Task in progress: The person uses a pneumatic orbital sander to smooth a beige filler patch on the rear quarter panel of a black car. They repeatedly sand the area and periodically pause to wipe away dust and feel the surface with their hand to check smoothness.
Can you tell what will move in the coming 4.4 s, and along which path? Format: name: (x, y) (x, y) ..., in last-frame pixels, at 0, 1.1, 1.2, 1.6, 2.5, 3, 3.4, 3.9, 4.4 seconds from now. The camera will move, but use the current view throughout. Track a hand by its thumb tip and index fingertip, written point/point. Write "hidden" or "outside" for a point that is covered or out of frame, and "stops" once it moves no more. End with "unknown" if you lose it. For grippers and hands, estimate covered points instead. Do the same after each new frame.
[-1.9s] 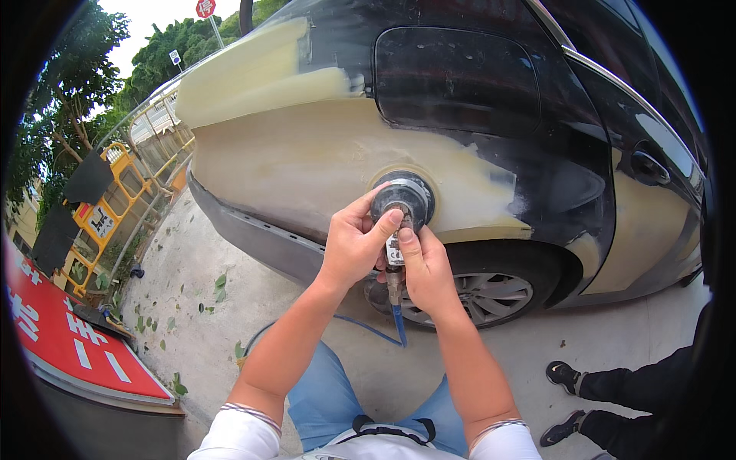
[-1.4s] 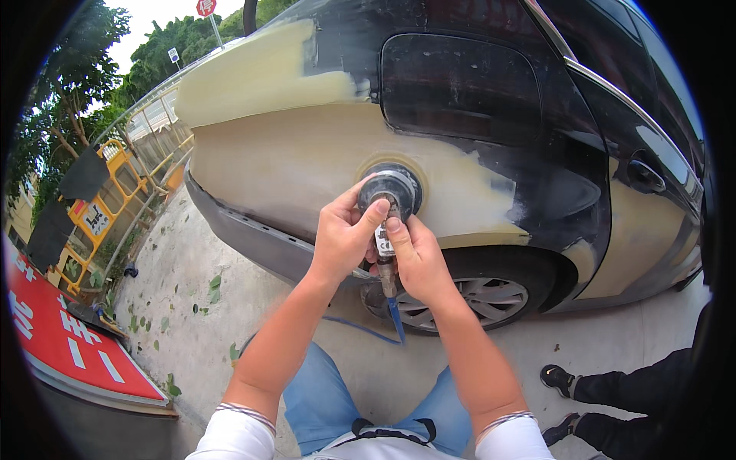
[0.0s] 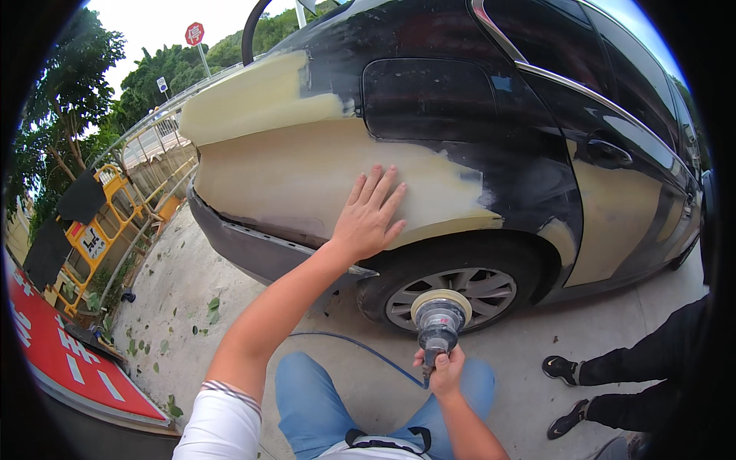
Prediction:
pneumatic orbital sander: (439, 324) (455, 343) (453, 344) (452, 342) (452, 319) (389, 198) (291, 192) (319, 196) (399, 198)
left hand: (401, 221)/(400, 184) (293, 179)/(265, 161) (343, 190)/(316, 160) (439, 254)/(447, 211) (379, 227)/(368, 190) (391, 204)/(383, 186) (278, 193)/(285, 188) (309, 199)/(309, 183) (401, 208)/(395, 183)
right hand: (442, 356)/(429, 342) (462, 366)/(448, 361) (458, 367)/(445, 361) (454, 364)/(442, 359) (452, 339)/(444, 336) (400, 203)/(386, 217) (287, 204)/(302, 219) (315, 208)/(318, 219) (408, 207)/(392, 214)

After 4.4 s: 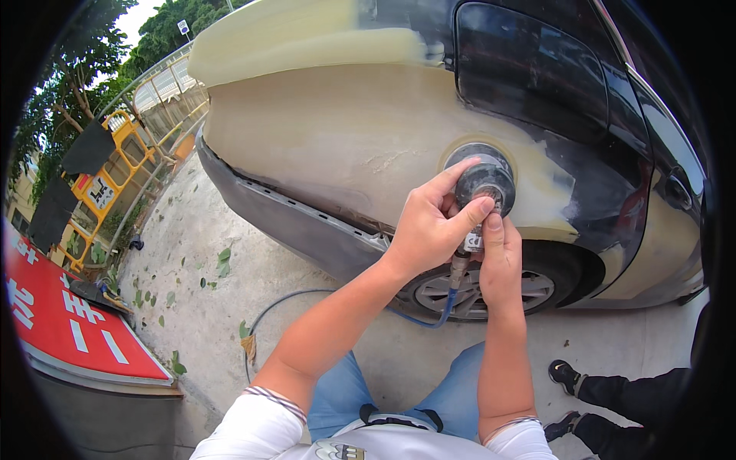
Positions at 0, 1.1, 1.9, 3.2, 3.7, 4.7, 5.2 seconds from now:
pneumatic orbital sander: (483, 192) (457, 177) (475, 171) (538, 203) (561, 205) (502, 170) (405, 160)
left hand: (485, 208)/(475, 167) (459, 183)/(447, 157) (477, 181)/(464, 149) (552, 200)/(535, 166) (575, 212)/(560, 180) (511, 176)/(494, 147) (397, 160)/(393, 137)
right hand: (498, 211)/(467, 208) (473, 195)/(444, 217) (496, 194)/(461, 202) (556, 204)/(519, 223) (578, 216)/(540, 224) (522, 188)/(476, 195) (420, 177)/(395, 194)

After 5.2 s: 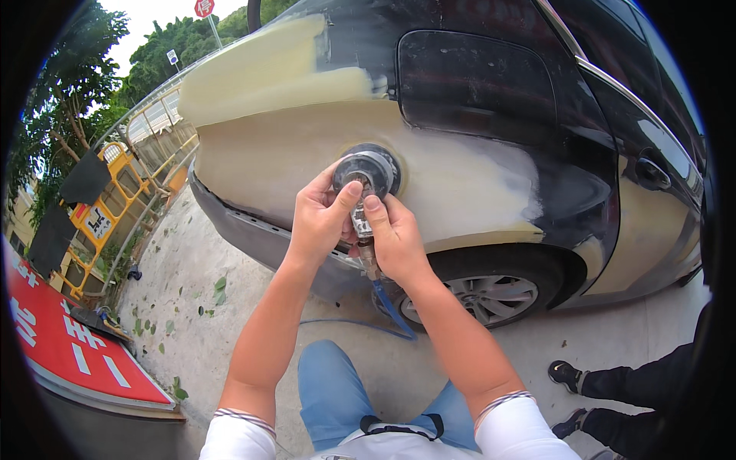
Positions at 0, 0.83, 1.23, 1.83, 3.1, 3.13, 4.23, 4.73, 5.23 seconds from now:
pneumatic orbital sander: (365, 184) (454, 188) (458, 200) (426, 200) (422, 355) (423, 356) (431, 355) (435, 355) (444, 355)
left hand: (356, 184)/(355, 165) (449, 208)/(441, 178) (458, 214)/(447, 180) (426, 205)/(416, 177) (432, 207)/(438, 158) (444, 207)/(451, 157) (462, 227)/(460, 171) (435, 235)/(446, 186) (490, 249)/(509, 202)
right hand: (375, 198)/(359, 215) (467, 209)/(437, 225) (475, 222)/(445, 230) (441, 213)/(419, 227) (404, 378)/(418, 365) (405, 378)/(418, 366) (423, 374)/(425, 369) (424, 372)/(428, 366) (434, 371)/(436, 370)

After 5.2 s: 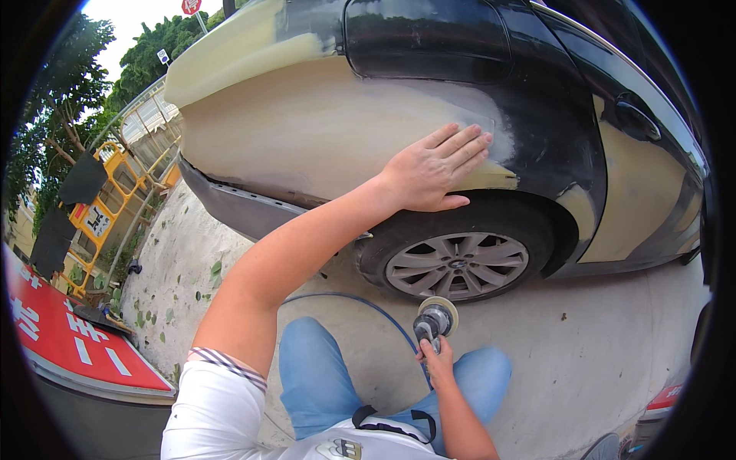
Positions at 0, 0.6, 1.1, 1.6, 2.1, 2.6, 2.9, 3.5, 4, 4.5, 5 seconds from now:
pneumatic orbital sander: (432, 323) (445, 323) (449, 323) (428, 284) (354, 173) (349, 174) (344, 141) (348, 161) (315, 148) (298, 148) (331, 149)
left hand: (462, 199)/(477, 149) (405, 205)/(399, 159) (433, 179)/(436, 124) (361, 223)/(357, 180) (354, 187)/(342, 157) (338, 179)/(333, 152) (331, 155)/(332, 133) (335, 163)/(332, 139) (310, 161)/(309, 139) (284, 162)/(286, 142) (323, 157)/(321, 136)
right hand: (422, 340)/(425, 339) (430, 340)/(436, 338) (435, 340)/(439, 341) (417, 308)/(421, 307) (356, 193)/(358, 199) (338, 189)/(350, 197) (343, 176)/(351, 184) (336, 180)/(346, 185) (320, 183)/(334, 185) (302, 186)/(319, 187) (330, 174)/(335, 184)

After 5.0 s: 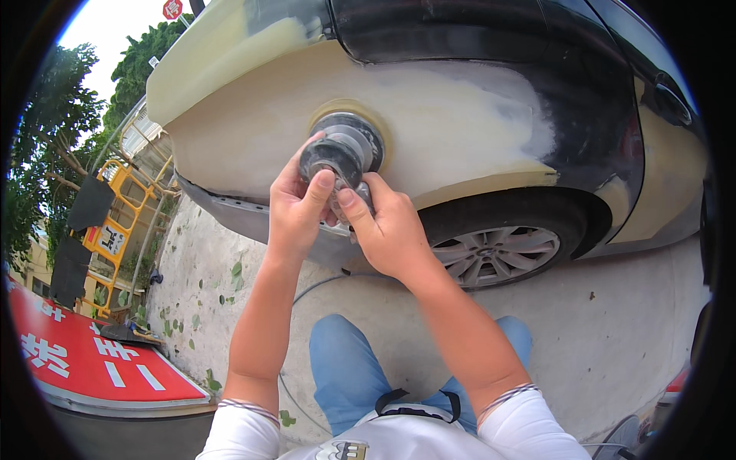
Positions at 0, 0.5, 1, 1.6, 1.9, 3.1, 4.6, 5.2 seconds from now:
pneumatic orbital sander: (337, 156) (386, 179) (400, 143) (494, 140) (411, 142) (522, 125) (419, 146) (533, 179)
left hand: (327, 170)/(323, 139) (373, 180)/(359, 142) (401, 159)/(385, 123) (494, 147)/(469, 117) (433, 137)/(420, 121) (533, 136)/(500, 100) (421, 159)/(408, 128) (537, 202)/(516, 150)
right hand: (339, 189)/(347, 194) (378, 197)/(377, 205) (417, 180)/(407, 191) (508, 161)/(472, 179) (442, 167)/(422, 192) (544, 153)/(493, 170) (438, 167)/(411, 181) (554, 210)/(519, 186)

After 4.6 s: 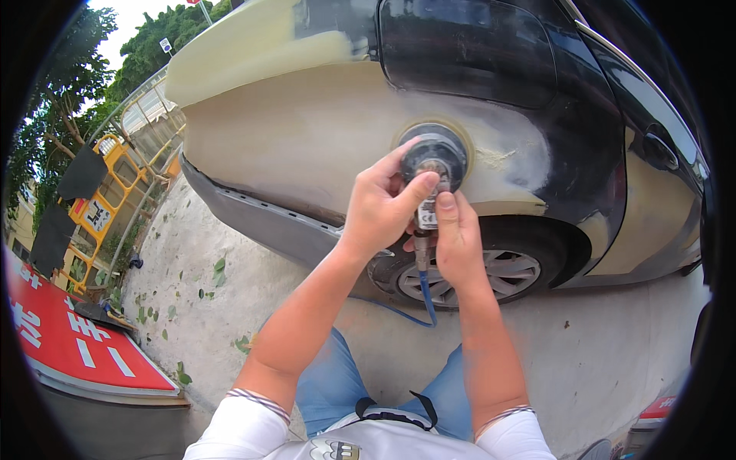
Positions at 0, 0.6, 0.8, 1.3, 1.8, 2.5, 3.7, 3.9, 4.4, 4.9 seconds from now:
pneumatic orbital sander: (432, 168) (525, 207) (408, 210) (550, 211) (404, 220) (448, 207) (343, 223) (320, 216) (316, 189) (362, 179)
left hand: (435, 179)/(423, 151) (527, 227)/(513, 181) (415, 221)/(398, 184) (558, 234)/(544, 191) (403, 236)/(387, 197) (450, 226)/(432, 185) (331, 244)/(323, 210) (308, 237)/(305, 205) (302, 208)/(299, 176) (347, 199)/(338, 164)
right hand: (448, 188)/(420, 198) (541, 236)/(512, 213) (424, 236)/(414, 242) (562, 239)/(542, 213) (412, 245)/(405, 246) (458, 231)/(448, 235) (344, 256)/(366, 249) (328, 251)/(351, 246) (322, 226)/(346, 227) (362, 215)/(376, 222)

